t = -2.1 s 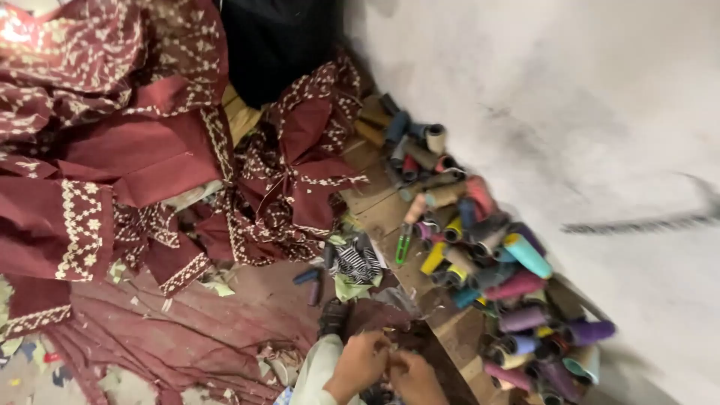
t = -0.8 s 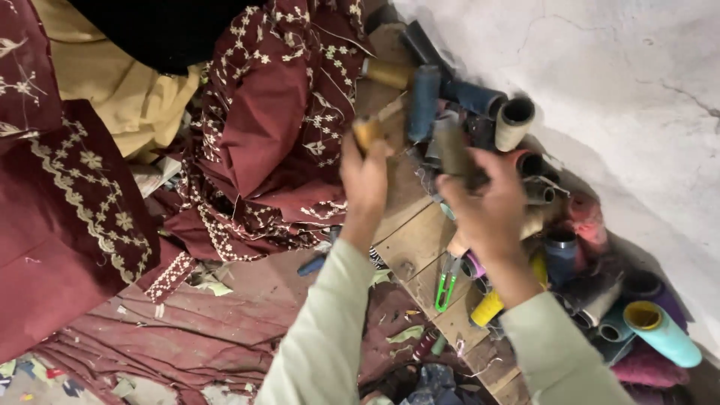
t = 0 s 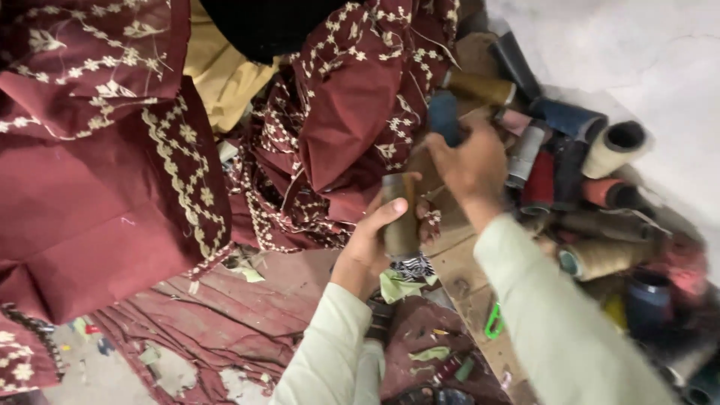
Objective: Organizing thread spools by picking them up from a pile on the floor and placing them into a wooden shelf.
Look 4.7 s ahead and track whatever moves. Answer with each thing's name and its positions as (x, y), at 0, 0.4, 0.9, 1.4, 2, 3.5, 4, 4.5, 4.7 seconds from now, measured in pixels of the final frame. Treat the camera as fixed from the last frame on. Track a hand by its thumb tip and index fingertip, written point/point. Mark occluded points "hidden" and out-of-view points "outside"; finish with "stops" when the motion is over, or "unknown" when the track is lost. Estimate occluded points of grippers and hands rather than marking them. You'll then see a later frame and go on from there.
mustard thread spool: (414, 191) outside outside hidden hidden hidden hidden hidden hidden
olive green thread spool: (399, 214) (419, 311) outside hidden hidden hidden hidden hidden hidden
steel blue thread spool: (446, 117) (448, 290) outside hidden hidden hidden hidden hidden hidden
left hand: (406, 205)/(420, 175) (443, 304)/(440, 247) outside unknown
right hand: (431, 135)/(456, 127) (448, 309)/(462, 281) outside unknown

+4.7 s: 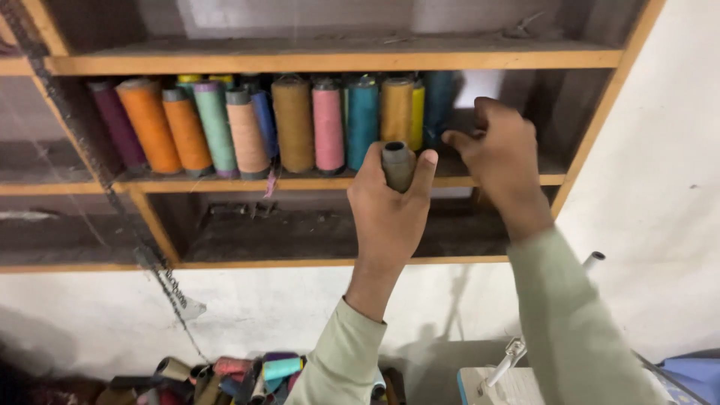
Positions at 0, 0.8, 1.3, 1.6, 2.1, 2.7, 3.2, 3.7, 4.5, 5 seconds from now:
olive green thread spool: (397, 166) (474, 120) (462, 105) (460, 104) hidden hidden hidden hidden hidden hidden
red thread spool: (169, 398) (169, 398) (169, 398) (169, 398) (169, 398) (169, 398) (167, 398) outside outside outside
light gray thread spool: hidden hidden hidden hidden hidden (152, 403) (152, 403) outside outside outside
left hand: (429, 154)/(412, 166) (447, 198)/(457, 169) (440, 201)/(454, 175) (439, 206)/(454, 174) (357, 404)/(361, 388) outside outside outside outside unknown
right hand: (449, 137)/(467, 134) (459, 163)/(488, 130) (470, 145)/(469, 122) (461, 141)/(472, 119) (358, 378)/(352, 374) outside outside/(176, 397) outside outside unknown

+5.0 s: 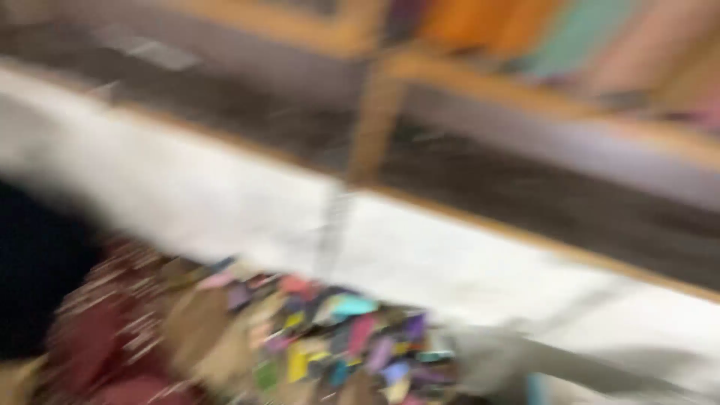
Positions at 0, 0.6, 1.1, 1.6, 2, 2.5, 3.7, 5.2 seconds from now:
red thread spool: (294, 384) outside outside outside outside outside outside outside
light gray thread spool: (303, 369) outside outside outside outside outside outside outside
dark gray thread spool: (329, 359) outside outside outside outside hidden outside outside

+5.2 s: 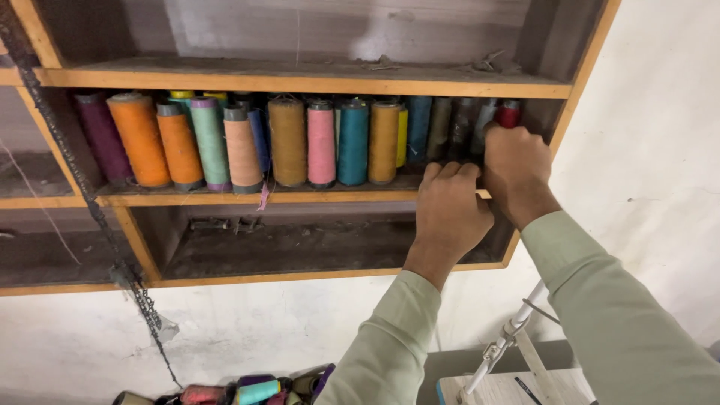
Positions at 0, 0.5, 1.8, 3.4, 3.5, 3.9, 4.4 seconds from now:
thick beige thread spool: hidden hidden outside hidden (365, 350) (493, 214) (498, 128)
olive brown thread spool: hidden hidden hidden hidden (403, 363) (531, 236) (532, 141)
left hand: (472, 201)/(476, 183) (428, 343)/(426, 299) outside unknown
right hand: (502, 155)/(493, 152) (441, 295)/(435, 287) outside unknown

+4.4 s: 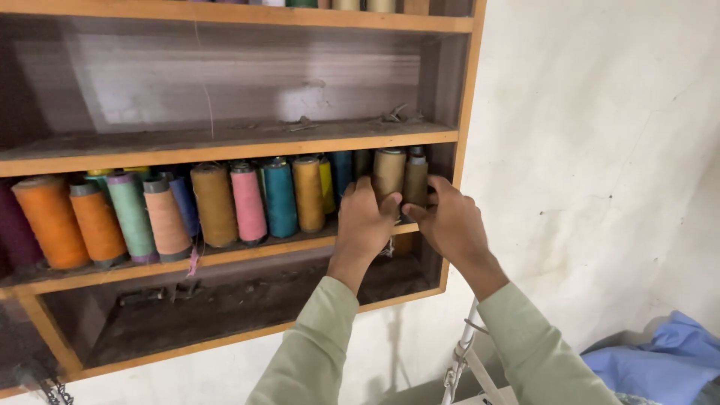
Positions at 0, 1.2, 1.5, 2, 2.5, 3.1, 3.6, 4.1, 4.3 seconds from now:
olive brown thread spool: (415, 185) (425, 175) (427, 166) stops
left hand: (399, 196)/(374, 187) (383, 208)/(381, 196) (376, 205)/(380, 201) outside outside outside outside outside outside
right hand: (405, 208)/(425, 183) (419, 204)/(441, 200) (419, 205)/(441, 199) outside outside outside outside outside outside

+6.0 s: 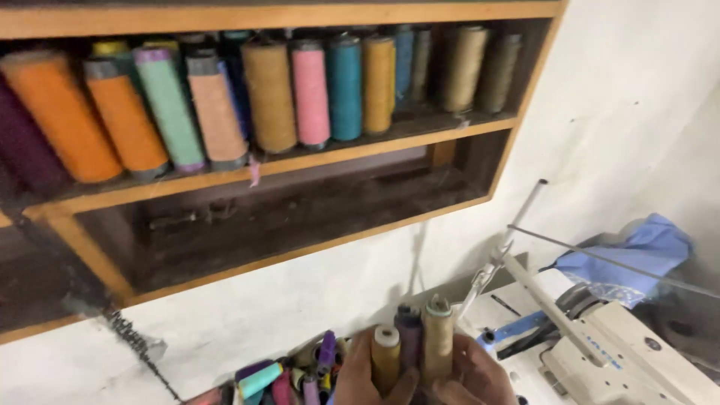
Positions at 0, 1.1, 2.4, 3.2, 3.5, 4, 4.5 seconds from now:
dark gold spool with white tip: (385, 358) (441, 69) (467, 89) (517, 79) (479, 74) (476, 88) hidden
mauve thread spool: (408, 337) (451, 55) (421, 73) (421, 73) (421, 73) (421, 73) hidden
tan spool with green tip: (438, 341) (475, 70) (450, 56) (448, 70) (448, 70) (448, 70) hidden
left hand: (424, 355)/(403, 323) (448, 106)/(428, 88) (471, 119)/(455, 102) (543, 95)/(491, 79) (484, 153)/(477, 105) (462, 324)/(472, 307) outside
right hand: (439, 368)/(436, 329) (475, 121)/(478, 91) (469, 122)/(463, 115) (488, 134)/(489, 115) (462, 118)/(481, 103) (504, 251)/(500, 250) outside

